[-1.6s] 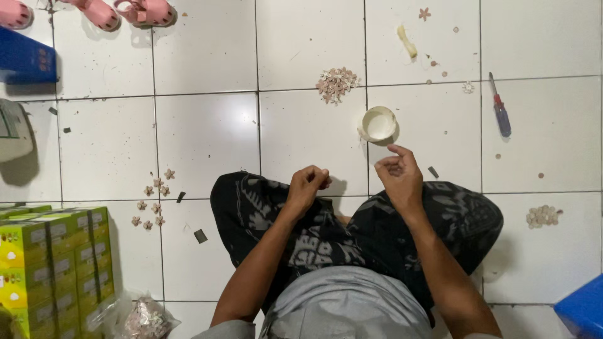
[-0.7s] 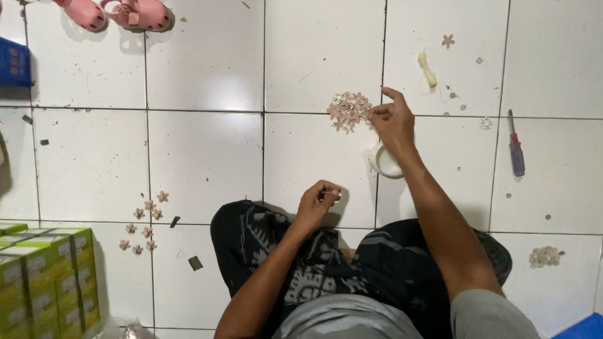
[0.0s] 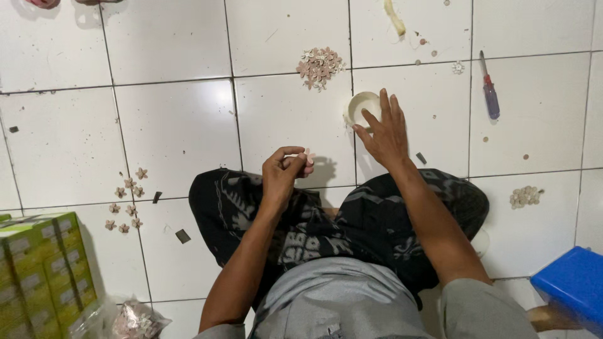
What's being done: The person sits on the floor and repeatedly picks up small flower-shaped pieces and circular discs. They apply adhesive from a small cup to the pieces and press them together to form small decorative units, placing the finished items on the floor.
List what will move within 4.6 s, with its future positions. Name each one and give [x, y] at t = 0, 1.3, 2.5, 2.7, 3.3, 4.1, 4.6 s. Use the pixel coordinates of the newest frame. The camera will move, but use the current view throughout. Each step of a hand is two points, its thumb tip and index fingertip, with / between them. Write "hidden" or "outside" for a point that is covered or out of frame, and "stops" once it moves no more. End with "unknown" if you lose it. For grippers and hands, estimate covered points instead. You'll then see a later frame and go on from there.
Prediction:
pink flower-shaped piece: [308, 157] [329, 154] [343, 167] [342, 168] [331, 162] [320, 153] [319, 154]
left hand: [302, 155]/[304, 154] [319, 151]/[324, 149] [330, 170]/[341, 165] [331, 174]/[342, 167] [317, 163]/[328, 163] [307, 154]/[318, 155] [307, 154]/[318, 154]
right hand: [354, 127]/[363, 110] [344, 152]/[347, 136] [341, 178]/[342, 172] [340, 179]/[340, 174] [379, 183]/[389, 174] [355, 121]/[370, 109] [351, 120]/[366, 105]

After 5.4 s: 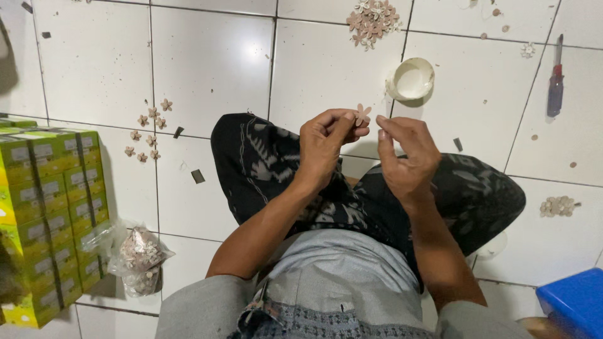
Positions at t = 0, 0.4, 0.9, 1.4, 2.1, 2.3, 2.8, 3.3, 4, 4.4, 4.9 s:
pink flower-shaped piece: [362, 115] [365, 119] [357, 128] [392, 135] [468, 176] [475, 180] [451, 167] [451, 167] [451, 171] [445, 171] [431, 172]
small round disc: hidden hidden hidden hidden hidden hidden hidden hidden [535, 208] [449, 175] [430, 174]
left hand: [349, 114]/[359, 115] [355, 121]/[365, 119] [344, 125]/[353, 126] [386, 129]/[387, 136] [466, 168]/[463, 176] [475, 172]/[472, 180] [446, 161]/[446, 169] [447, 159]/[447, 168] [445, 163]/[444, 168] [429, 165]/[438, 165] [416, 168]/[426, 170]
right hand: [386, 133]/[384, 122] [372, 134]/[368, 119] [370, 153]/[375, 148] [525, 223]/[555, 228] [567, 222]/[596, 223] [575, 228]/[600, 234] [554, 237]/[582, 242] [531, 214]/[559, 215] [535, 211]/[578, 201] [458, 181]/[502, 166] [446, 176]/[482, 158]

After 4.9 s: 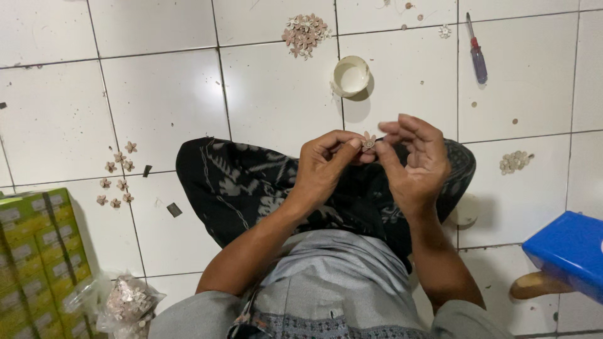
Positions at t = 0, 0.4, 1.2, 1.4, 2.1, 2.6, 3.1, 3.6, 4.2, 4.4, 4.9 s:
pink flower-shaped piece: [368, 141] [366, 147] [364, 156] [363, 159] [357, 160] [265, 130] [114, 187] stops
small round disc: [368, 143] [367, 148] [366, 158] hidden hidden hidden hidden hidden hidden hidden hidden
left hand: [354, 141]/[366, 142] [354, 147]/[363, 145] [357, 157]/[360, 157] [359, 162]/[358, 160] [356, 162]/[356, 163] [258, 138]/[263, 136] [102, 184]/[108, 183] [110, 187]/[110, 190] [107, 177]/[107, 177] [129, 155]/[129, 152] [268, 74]/[265, 68]
right hand: [382, 142]/[405, 116] [369, 152]/[385, 117] [374, 154]/[383, 128] [372, 158]/[385, 130] [366, 163]/[380, 134] [365, 131]/[376, 107] [354, 112]/[363, 85] [339, 117]/[347, 88] [299, 150]/[296, 125] [299, 160]/[294, 136] [363, 138]/[370, 119]

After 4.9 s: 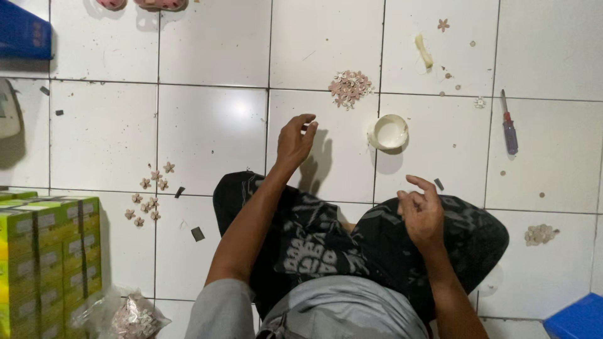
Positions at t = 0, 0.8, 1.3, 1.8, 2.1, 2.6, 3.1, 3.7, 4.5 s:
pink flower-shaped piece: hidden [337, 90] [318, 126] [333, 135] [361, 152] [371, 175] [381, 181] [378, 180] [361, 181]
left hand: [316, 123]/[313, 116] [335, 88]/[333, 87] [315, 126]/[315, 124] [329, 136]/[332, 134] [355, 154]/[358, 149] [360, 171]/[369, 176] [367, 180]/[378, 180] [368, 181]/[377, 182] [349, 180]/[357, 183]
right hand: [400, 195]/[407, 177] [403, 184]/[411, 166] [375, 152]/[386, 136] [381, 158]/[391, 155] [375, 157]/[380, 143] [385, 185]/[392, 170] [381, 194]/[383, 183] [377, 193]/[379, 182] [366, 202]/[383, 191]

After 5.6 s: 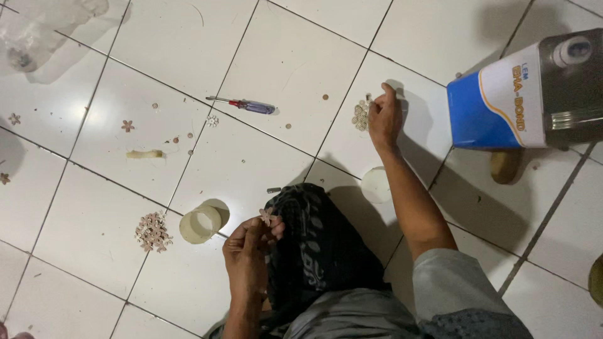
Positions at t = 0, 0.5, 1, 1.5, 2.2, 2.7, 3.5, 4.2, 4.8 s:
pink flower-shaped piece: [267, 216] [265, 224] [223, 289] outside outside outside outside outside outside
small round disc: hidden [385, 111] [319, 170] [263, 248] [206, 329] [216, 320] [227, 312] hidden hidden
left hand: [254, 219]/[269, 218] [254, 224]/[268, 222] [225, 270]/[240, 265] [204, 313]/[221, 299] [200, 331]/[212, 310] [202, 332]/[218, 315] [223, 317]/[230, 307] [226, 325]/[233, 318] outside
right hand: [371, 98]/[382, 78] [386, 112]/[399, 95] [321, 168]/[320, 145] [264, 247]/[254, 218] [211, 320]/[193, 308] [215, 308]/[199, 284] [224, 310]/[208, 287] [231, 316]/[218, 288] [236, 265]/[220, 245]

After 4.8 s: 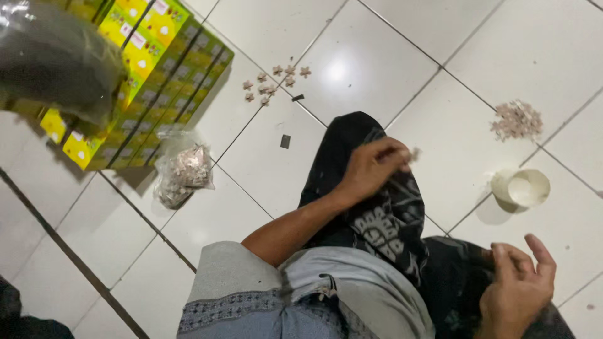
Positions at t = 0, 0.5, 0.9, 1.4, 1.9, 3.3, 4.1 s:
pink flower-shaped piece: [413, 155] [262, 73] [260, 63] [254, 63] hidden [266, 66] [266, 66]
pink flower-shaped piece: hidden hidden hidden hidden hidden [490, 139] [419, 174]
left hand: [404, 155]/[408, 155] [259, 66]/[262, 70] [255, 62]/[255, 63] [254, 62]/[251, 59] [252, 57]/[250, 61] [449, 140]/[449, 145] [421, 167]/[421, 170]
right hand: [497, 250]/[526, 241] [488, 218]/[514, 214] [480, 221]/[506, 215] [462, 218]/[488, 205] [464, 226]/[486, 215] [497, 144]/[520, 134] [496, 184]/[515, 183]

